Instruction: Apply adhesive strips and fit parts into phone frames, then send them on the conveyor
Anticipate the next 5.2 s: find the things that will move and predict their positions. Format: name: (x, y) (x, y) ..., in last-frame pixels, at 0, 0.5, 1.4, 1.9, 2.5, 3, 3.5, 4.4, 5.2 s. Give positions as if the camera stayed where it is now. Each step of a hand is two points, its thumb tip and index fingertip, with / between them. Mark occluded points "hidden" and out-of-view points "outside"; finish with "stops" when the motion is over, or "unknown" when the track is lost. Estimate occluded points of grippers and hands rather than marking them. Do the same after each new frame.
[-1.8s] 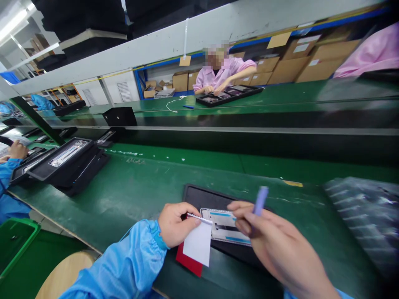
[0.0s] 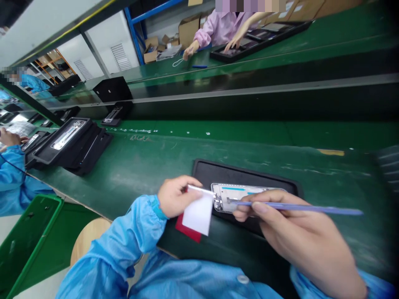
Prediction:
white and red adhesive strip sheet: (197, 214) (154, 171) stops
purple tweezers: (296, 208) (247, 189) (277, 212) (302, 232) outside outside outside (296, 283) (276, 233)
left hand: (198, 191)/(196, 184) (149, 163)/(146, 156) (128, 168)/(124, 163) (99, 161)/(93, 156) (204, 183)/(206, 178) (213, 205)/(217, 195) (262, 213)/(256, 203) (282, 243)/(254, 210) (239, 210)/(245, 201)
right hand: (247, 198)/(241, 204) (222, 189)/(236, 209) unknown

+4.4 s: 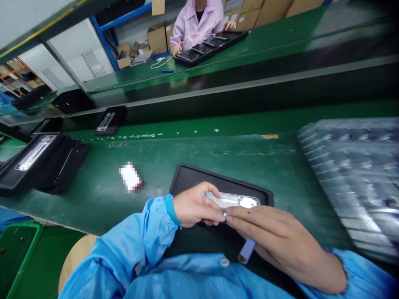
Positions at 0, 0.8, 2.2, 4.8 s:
purple tweezers: (247, 250) (239, 212) (296, 192) (167, 184)
black foam tray: (30, 158) (30, 158) (30, 158) (173, 153)
silver phone frame: (35, 153) (35, 153) (35, 153) (166, 145)
left hand: (233, 220)/(218, 196) (210, 199)/(214, 189) (210, 198)/(213, 191) (118, 169)/(121, 170)
right hand: (246, 225)/(220, 217) (238, 199)/(228, 196) (263, 187)/(252, 187) (168, 171)/(158, 175)

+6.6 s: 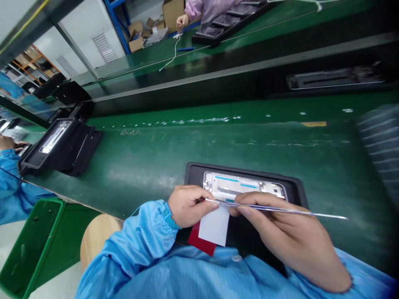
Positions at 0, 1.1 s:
white and red adhesive strip sheet: (213, 226) (154, 172)
purple tweezers: (281, 210) (233, 173)
left hand: (220, 205)/(216, 202) (149, 160)/(145, 158)
right hand: (241, 203)/(233, 206) (210, 176)/(216, 181)

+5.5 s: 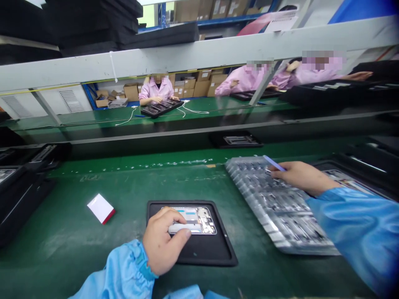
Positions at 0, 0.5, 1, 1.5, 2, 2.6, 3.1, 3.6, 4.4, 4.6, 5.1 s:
purple tweezers: (274, 164) (287, 164) (222, 189) hidden hidden hidden hidden hidden (205, 205) (217, 192) (209, 202)
small thin flex cable part: hidden hidden (206, 203) (188, 219) (186, 221) (187, 216) (186, 219) (186, 220) hidden hidden hidden
left hand: (186, 228)/(187, 227) (188, 227)/(189, 228) (216, 220)/(200, 206) (189, 220)/(181, 211) (184, 223)/(181, 213) (181, 228)/(179, 210) stops
right hand: (265, 166)/(271, 168) (280, 173)/(280, 175) (207, 195)/(209, 195) (192, 221)/(186, 208) unknown

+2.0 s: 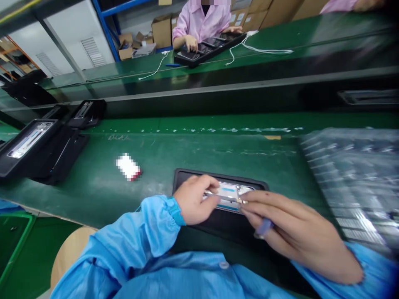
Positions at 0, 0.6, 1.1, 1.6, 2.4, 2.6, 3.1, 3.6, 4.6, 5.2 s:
purple tweezers: hidden hidden hidden hidden (259, 186) (289, 173) (265, 182) stops
left hand: (222, 200)/(219, 188) (213, 201)/(214, 183) stops

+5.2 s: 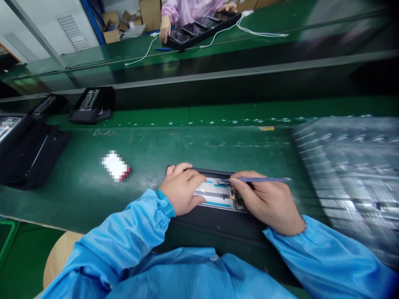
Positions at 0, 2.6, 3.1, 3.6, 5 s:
white and red adhesive strip sheet: (115, 166) (116, 167) (103, 174) (160, 229) (183, 235)
purple tweezers: (259, 179) hidden (138, 181) hidden (242, 216)
black foam tray: (216, 201) hidden (118, 105) stops
silver phone frame: (219, 193) hidden (116, 104) stops
black foam tray: (9, 133) (9, 133) (124, 148) (208, 202) (208, 202)
silver phone frame: (7, 127) (7, 127) (117, 137) (193, 193) (193, 193)
left hand: (203, 198)/(205, 181) (110, 166)/(110, 161) (101, 162)/(103, 161) (162, 204)/(163, 199) (189, 212)/(190, 209)

